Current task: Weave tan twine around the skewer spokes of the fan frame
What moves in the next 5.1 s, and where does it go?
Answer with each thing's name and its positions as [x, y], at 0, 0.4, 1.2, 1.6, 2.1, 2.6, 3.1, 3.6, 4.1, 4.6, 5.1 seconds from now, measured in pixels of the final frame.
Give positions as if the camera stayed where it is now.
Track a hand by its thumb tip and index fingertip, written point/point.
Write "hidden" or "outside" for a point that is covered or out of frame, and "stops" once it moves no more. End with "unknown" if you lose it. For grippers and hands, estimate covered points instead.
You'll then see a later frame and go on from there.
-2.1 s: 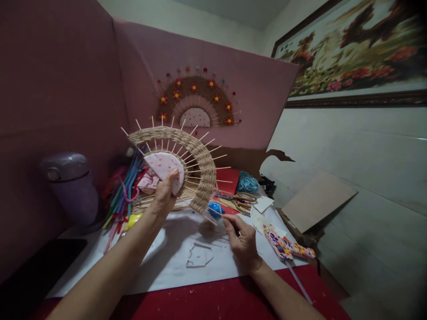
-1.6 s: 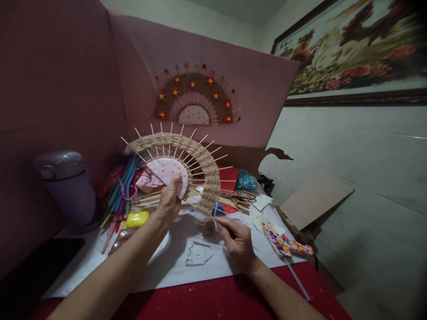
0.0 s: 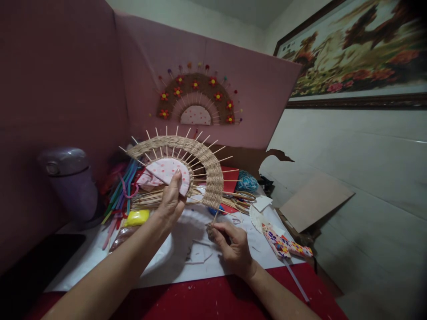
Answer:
woven semicircular fan frame with skewer spokes: [179, 167] [184, 156] [179, 164] [180, 167] [189, 168] [197, 176] [192, 180] [190, 181] [203, 176] [212, 189] [224, 250]
strand of tan twine: [214, 220] [221, 216] [223, 214] [225, 214] [223, 215] [230, 212] [239, 207] [241, 203] hidden hidden hidden
left hand: [182, 172]/[181, 171] [191, 171]/[185, 166] [179, 168]/[176, 168] [181, 171]/[178, 171] [191, 174]/[187, 174] [203, 185]/[201, 185] [194, 184]/[193, 183] [190, 183]/[193, 181] [204, 187]/[205, 183] [233, 220]/[231, 212] [208, 180]/[208, 177]
right hand: [214, 233]/[210, 229] [225, 219]/[223, 218] [230, 216]/[230, 218] [231, 213]/[231, 215] [227, 216]/[229, 218] [232, 211]/[233, 212] [240, 206]/[240, 206] [242, 206]/[241, 203] [254, 208]/[253, 203] [248, 203]/[238, 201] [240, 203]/[235, 210]

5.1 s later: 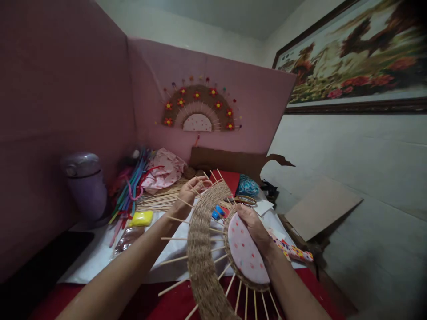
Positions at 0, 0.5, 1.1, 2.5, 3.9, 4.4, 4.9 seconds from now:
woven semicircular fan frame with skewer spokes: [222, 249] [217, 249] [214, 252] [226, 245] [240, 241] [237, 244] [240, 246]
strand of tan twine: hidden hidden hidden [193, 194] hidden hidden [225, 219]
left hand: [207, 183]/[207, 180] [210, 196]/[208, 193] [205, 195]/[211, 185] [190, 195]/[190, 197] unknown
right hand: [237, 204]/[233, 211] [233, 205]/[225, 209] [230, 208]/[224, 203] [243, 201]/[237, 196] [257, 197]/[244, 202] [249, 199]/[236, 205] [242, 203]/[234, 206]

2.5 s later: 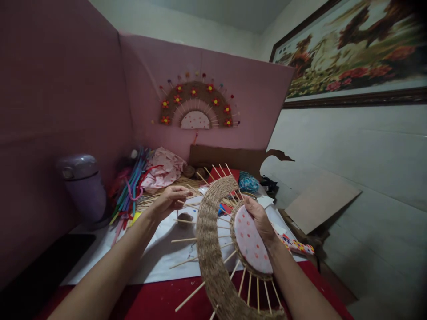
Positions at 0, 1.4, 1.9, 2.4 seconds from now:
woven semicircular fan frame with skewer spokes: [228, 242] [242, 238] [239, 241] [242, 242]
strand of tan twine: [193, 193] hidden hidden [227, 216]
right hand: [244, 198]/[238, 193] [258, 193]/[245, 199] [250, 196]/[237, 202] [243, 200]/[235, 203]

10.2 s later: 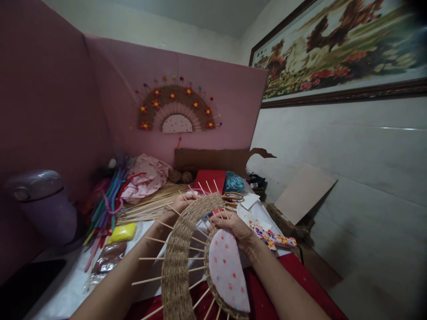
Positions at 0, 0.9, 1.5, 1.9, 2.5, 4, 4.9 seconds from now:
woven semicircular fan frame with skewer spokes: [202, 262] [205, 262] [206, 260] [208, 258] [207, 259] [211, 254] [212, 253]
strand of tan twine: hidden [181, 193] [186, 196] [187, 199] [182, 206] [187, 209] [177, 209]
left hand: [201, 202]/[201, 202] [180, 192]/[175, 200] [186, 198]/[184, 199] [188, 202]/[187, 205] [173, 184]/[183, 209] [186, 210]/[188, 215] [160, 194]/[177, 209]
right hand: [213, 219]/[211, 221] [215, 218]/[214, 222] [216, 216]/[216, 218] [217, 215]/[218, 218] [219, 215]/[218, 217] [225, 210]/[226, 211] [226, 209]/[225, 209]

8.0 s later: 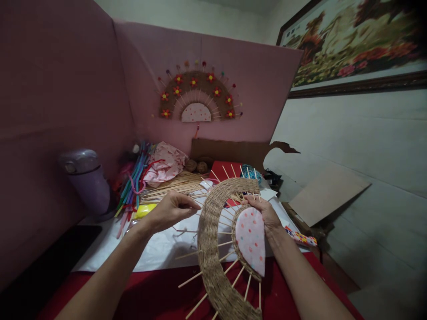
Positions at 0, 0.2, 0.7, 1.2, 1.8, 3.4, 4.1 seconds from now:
woven semicircular fan frame with skewer spokes: [230, 238] [230, 239] [232, 238] [232, 236] [232, 231] [238, 225] [237, 218]
strand of tan twine: [199, 210] [200, 212] [196, 199] [200, 211] stops
left hand: [198, 211]/[202, 212] [198, 212]/[202, 212] [195, 197]/[193, 208] [186, 186]/[201, 212] [198, 209]/[199, 211] [202, 205]/[191, 225] [199, 210]/[201, 212]
right hand: [246, 198]/[247, 197] [247, 198]/[247, 196] [249, 199]/[249, 196] [250, 198]/[251, 195] [251, 196]/[253, 194] [257, 195]/[257, 193] [261, 193]/[262, 191]

